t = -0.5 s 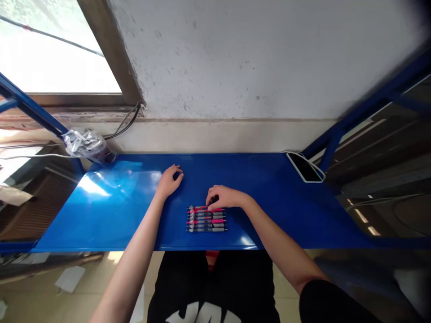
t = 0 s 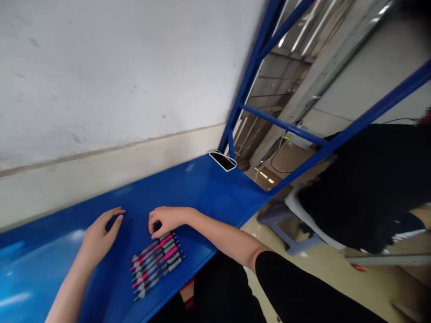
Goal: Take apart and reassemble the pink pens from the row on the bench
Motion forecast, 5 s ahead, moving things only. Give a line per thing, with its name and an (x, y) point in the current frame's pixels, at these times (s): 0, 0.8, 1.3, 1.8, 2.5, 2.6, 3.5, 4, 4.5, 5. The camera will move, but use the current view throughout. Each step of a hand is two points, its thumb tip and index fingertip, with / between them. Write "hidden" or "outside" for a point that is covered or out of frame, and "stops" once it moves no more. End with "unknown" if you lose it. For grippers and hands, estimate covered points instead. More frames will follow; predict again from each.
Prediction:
grey-grip pen: (152, 245) (142, 211) (140, 209) (138, 209) (138, 211) (136, 212) (134, 211) (133, 208) stops
left hand: (123, 216)/(125, 211) (143, 213)/(144, 210) (135, 212)/(139, 212) (138, 213)/(139, 211) (137, 213)/(136, 212) (136, 213)/(136, 213) unknown
right hand: (153, 240)/(155, 238) (144, 219)/(144, 219) (141, 208)/(139, 207) (138, 207)/(137, 206) (139, 205)/(142, 210) (139, 210)/(137, 207) (137, 209)/(136, 202) (139, 205)/(136, 200) (145, 188)/(145, 190) (144, 191)/(149, 188)

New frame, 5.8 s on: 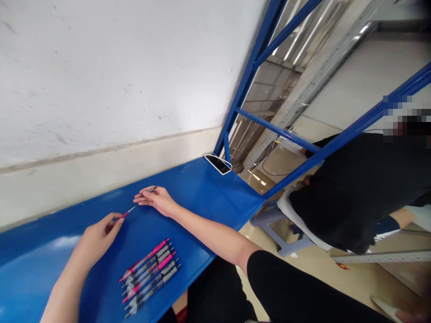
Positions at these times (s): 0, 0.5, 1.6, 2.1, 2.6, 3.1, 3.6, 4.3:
grey-grip pen: (125, 215) (124, 219) (125, 218) (125, 219) (125, 216) (125, 213) (126, 214) (128, 202)
left hand: (124, 221)/(124, 220) (123, 221)/(123, 225) (123, 222)/(125, 223) (125, 222)/(126, 221) (127, 221)/(127, 222) (124, 219)/(123, 220) (125, 220)/(122, 222) (115, 217)/(116, 209)
right hand: (141, 192)/(141, 193) (141, 197)/(139, 197) (138, 202)/(137, 203) (133, 207)/(131, 208) (132, 211)/(126, 211) (133, 206)/(130, 205) (131, 211)/(131, 207) (135, 203)/(137, 202)

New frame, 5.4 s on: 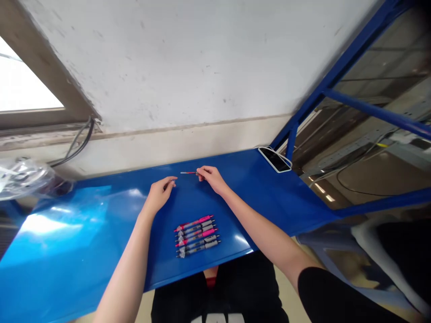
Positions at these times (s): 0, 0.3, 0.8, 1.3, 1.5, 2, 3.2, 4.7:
grey-grip pen: (190, 173) (188, 174) (183, 179) (184, 183) (185, 184) (185, 183) (183, 183) (180, 181)
left hand: (173, 183)/(177, 179) (175, 182)/(175, 178) (175, 183)/(178, 178) (180, 185)/(183, 183) (181, 186)/(184, 183) (180, 185)/(182, 184) (179, 186)/(181, 184) (158, 174)/(167, 184)
right hand: (197, 170)/(198, 176) (195, 174)/(195, 173) (193, 178)/(193, 175) (189, 183)/(188, 181) (188, 184)/(188, 182) (190, 181)/(190, 182) (191, 181)/(192, 180) (188, 179)/(190, 185)

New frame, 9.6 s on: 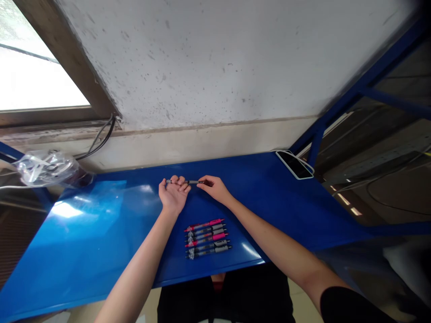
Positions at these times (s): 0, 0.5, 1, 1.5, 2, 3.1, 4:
grey-grip pen: (188, 181) (188, 182) (189, 180) (191, 178) (193, 178) (197, 181) (197, 181)
pink-grip pen: (205, 225) (205, 225) (205, 225) (205, 225) (205, 225) (205, 225) (199, 189)
left hand: (166, 176)/(173, 183) (167, 176)/(173, 183) (164, 172)/(179, 175) (183, 174)/(185, 176) (186, 177)/(185, 175) (185, 183)/(187, 179) (196, 189)/(199, 186)
right hand: (197, 185)/(198, 184) (197, 185)/(198, 184) (199, 183)/(200, 181) (201, 181)/(200, 184) (204, 178)/(204, 179) (203, 201)/(204, 197) (202, 196)/(202, 196)

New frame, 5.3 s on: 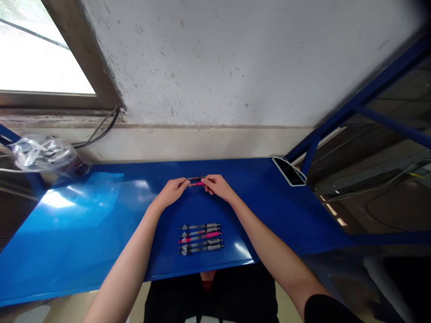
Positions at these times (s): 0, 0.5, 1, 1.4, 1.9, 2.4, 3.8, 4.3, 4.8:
right hand: (201, 180)/(203, 186) (202, 177)/(201, 184) (203, 179)/(201, 175) (210, 169)/(207, 172) (213, 167)/(211, 170) (212, 168)/(210, 170) stops

